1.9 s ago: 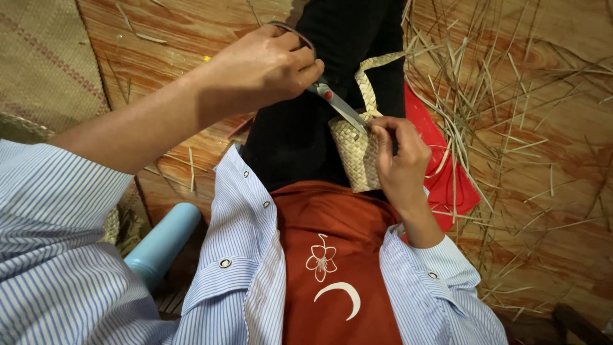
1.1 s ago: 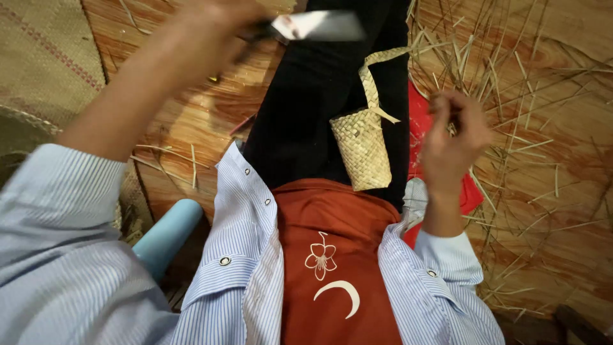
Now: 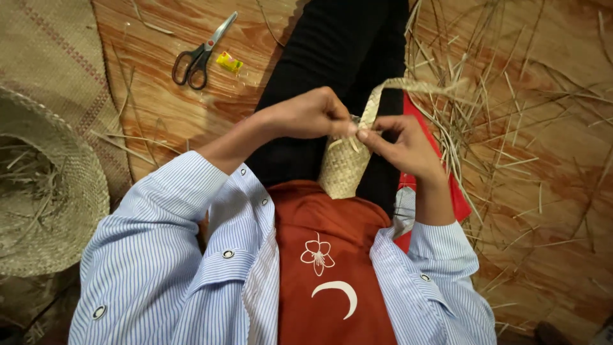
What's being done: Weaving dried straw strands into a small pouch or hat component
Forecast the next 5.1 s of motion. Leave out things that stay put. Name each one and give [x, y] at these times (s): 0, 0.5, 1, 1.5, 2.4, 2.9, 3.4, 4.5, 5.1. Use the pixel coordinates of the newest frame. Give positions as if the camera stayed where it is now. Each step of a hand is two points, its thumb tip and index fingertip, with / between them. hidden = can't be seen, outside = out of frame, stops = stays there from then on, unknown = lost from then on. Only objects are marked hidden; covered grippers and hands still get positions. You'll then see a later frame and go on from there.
left hand: [346, 131]/[343, 137] [345, 135]/[350, 139] [339, 132]/[333, 129] [326, 133]/[327, 126] [333, 129]/[338, 126] [335, 128]/[333, 128] [329, 123]/[332, 131] [342, 129]/[336, 132] [333, 124]/[341, 135]
right hand: [355, 136]/[367, 149] [352, 121]/[361, 141] [342, 114]/[358, 135] [342, 117]/[352, 135] [348, 121]/[356, 138] [349, 120]/[355, 137] [346, 122]/[351, 138] [354, 123]/[358, 139] [355, 126]/[358, 140]

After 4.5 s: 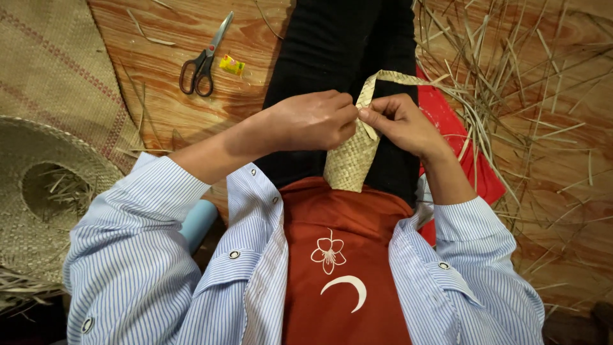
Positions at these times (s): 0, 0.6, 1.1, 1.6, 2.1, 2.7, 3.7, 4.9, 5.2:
woven straw pouch with strap: [351, 156] [351, 155] [350, 158] [358, 140] [363, 126] [389, 121] [386, 109] stops
left hand: [346, 123]/[340, 127] [336, 119]/[346, 130] [346, 129]/[351, 126] [273, 73]/[253, 71] [271, 102]/[260, 112] [264, 117]/[270, 119] [375, 152]/[390, 138] [376, 147]/[386, 135] [380, 146]/[386, 131]
right hand: [360, 114]/[367, 131] [361, 117]/[366, 132] [360, 124]/[367, 134] [379, 120]/[423, 122] [386, 103]/[398, 109] [422, 110]/[433, 118] [412, 117]/[417, 116] [416, 117]/[422, 111] [429, 112]/[429, 110]

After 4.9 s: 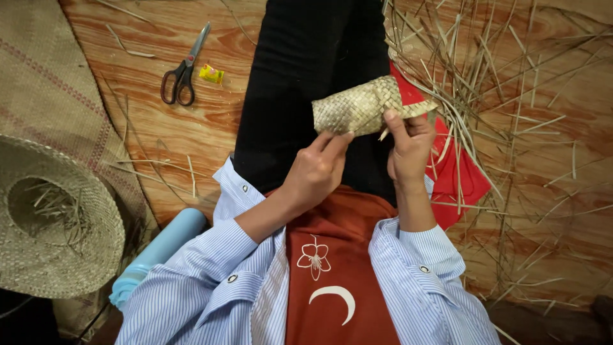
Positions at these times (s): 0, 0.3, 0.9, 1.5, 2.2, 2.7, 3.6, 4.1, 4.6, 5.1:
woven straw pouch with strap: [357, 107] [357, 107] [357, 105] [356, 104] [347, 154] [339, 151] [330, 151] stops
thin pink-handled weaving tool: hidden hidden hidden hidden [262, 96] [255, 92] [241, 96] [243, 101] [248, 106] [249, 112]
left hand: [345, 148]/[354, 134] [349, 146]/[355, 131] [350, 147]/[352, 130] [353, 148]/[360, 127] [330, 116]/[339, 124] [324, 115]/[323, 121] [311, 116]/[310, 122] [311, 115]/[309, 125] [319, 116]/[315, 125] [315, 118]/[315, 125]
right hand: [389, 116]/[394, 110] [401, 111]/[401, 108] [396, 104]/[396, 103] [397, 96]/[395, 115] [351, 128]/[364, 137] [337, 119]/[350, 119] [342, 122]/[353, 120] [339, 124]/[354, 123] [327, 121]/[349, 125] [330, 118]/[353, 125]

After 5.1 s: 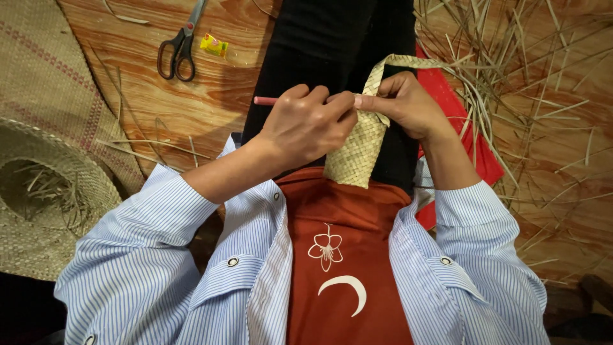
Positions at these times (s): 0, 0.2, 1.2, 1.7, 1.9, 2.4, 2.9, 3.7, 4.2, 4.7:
thin pink-handled weaving tool: [269, 101] [269, 98] [264, 111] [280, 94] [283, 84] [279, 94] [274, 106] [273, 108] [285, 71] [282, 86]
left hand: [344, 109]/[341, 117] [344, 108]/[340, 114] [337, 117]/[339, 116] [334, 118]/[344, 123] [330, 114]/[341, 123] [348, 127]/[347, 119] [342, 115]/[347, 124] [344, 127]/[351, 122] [334, 125]/[348, 129] [342, 123]/[347, 131]
right hand: [352, 104]/[377, 113] [355, 108]/[379, 114] [337, 131]/[350, 128] [352, 126]/[354, 124] [345, 128]/[348, 122] [349, 131]/[347, 121] [345, 139]/[354, 128] [346, 140]/[355, 128] [350, 139]/[354, 129] [346, 135]/[350, 128]

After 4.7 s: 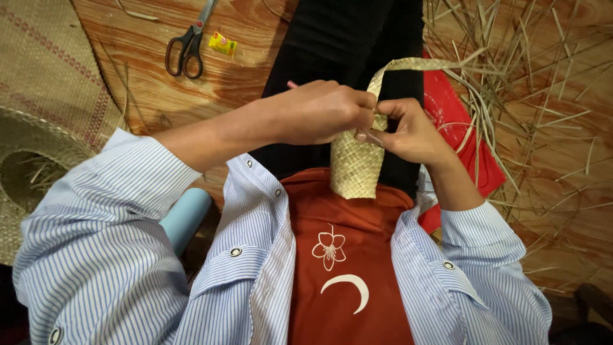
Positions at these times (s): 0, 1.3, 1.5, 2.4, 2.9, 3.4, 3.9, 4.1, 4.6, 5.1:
woven straw pouch with strap: [356, 158] [354, 166] [354, 163] [346, 165] [361, 170] [391, 182] [375, 155] [373, 155] [374, 151] [370, 145]
thin pink-handled weaving tool: [294, 86] hidden hidden [272, 134] hidden hidden hidden hidden hidden hidden
left hand: [352, 125]/[358, 133] [350, 142]/[351, 127] [345, 132]/[348, 124] [351, 136]/[339, 137] [371, 167]/[368, 153] [399, 174]/[389, 162] [386, 136]/[379, 128] [381, 143]/[387, 123] [361, 112]/[368, 99] [363, 128]/[362, 136]
right hand: [355, 137]/[360, 130] [351, 151]/[367, 131] [356, 144]/[372, 113] [351, 155]/[354, 148] [397, 137]/[391, 122] [403, 181]/[435, 181] [386, 148]/[413, 129] [371, 163]/[406, 134] [392, 139]/[401, 133] [384, 136]/[395, 136]

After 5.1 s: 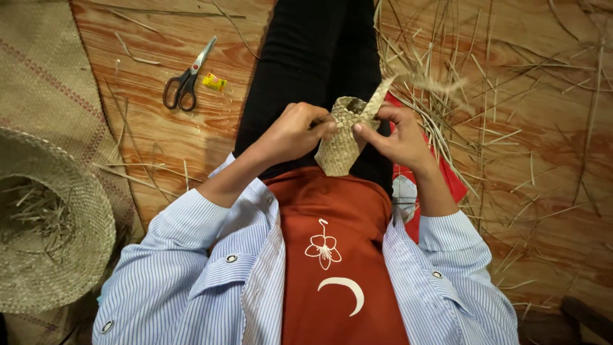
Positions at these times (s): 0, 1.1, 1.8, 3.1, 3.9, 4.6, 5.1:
woven straw pouch with strap: [342, 139] [342, 132] [341, 135] [339, 135] [347, 130] stops
thin pink-handled weaving tool: hidden [303, 181] hidden [275, 138] hidden hidden hidden
left hand: [336, 125]/[336, 134] [344, 134]/[348, 147] [331, 125]/[333, 127] [332, 132]/[331, 131] [338, 138]/[338, 135] [346, 140]/[346, 137] [343, 136]/[342, 137]
right hand: [352, 129]/[361, 129] [351, 135]/[358, 130] [358, 113]/[366, 136] [351, 104]/[361, 129] [361, 111]/[368, 126] stops

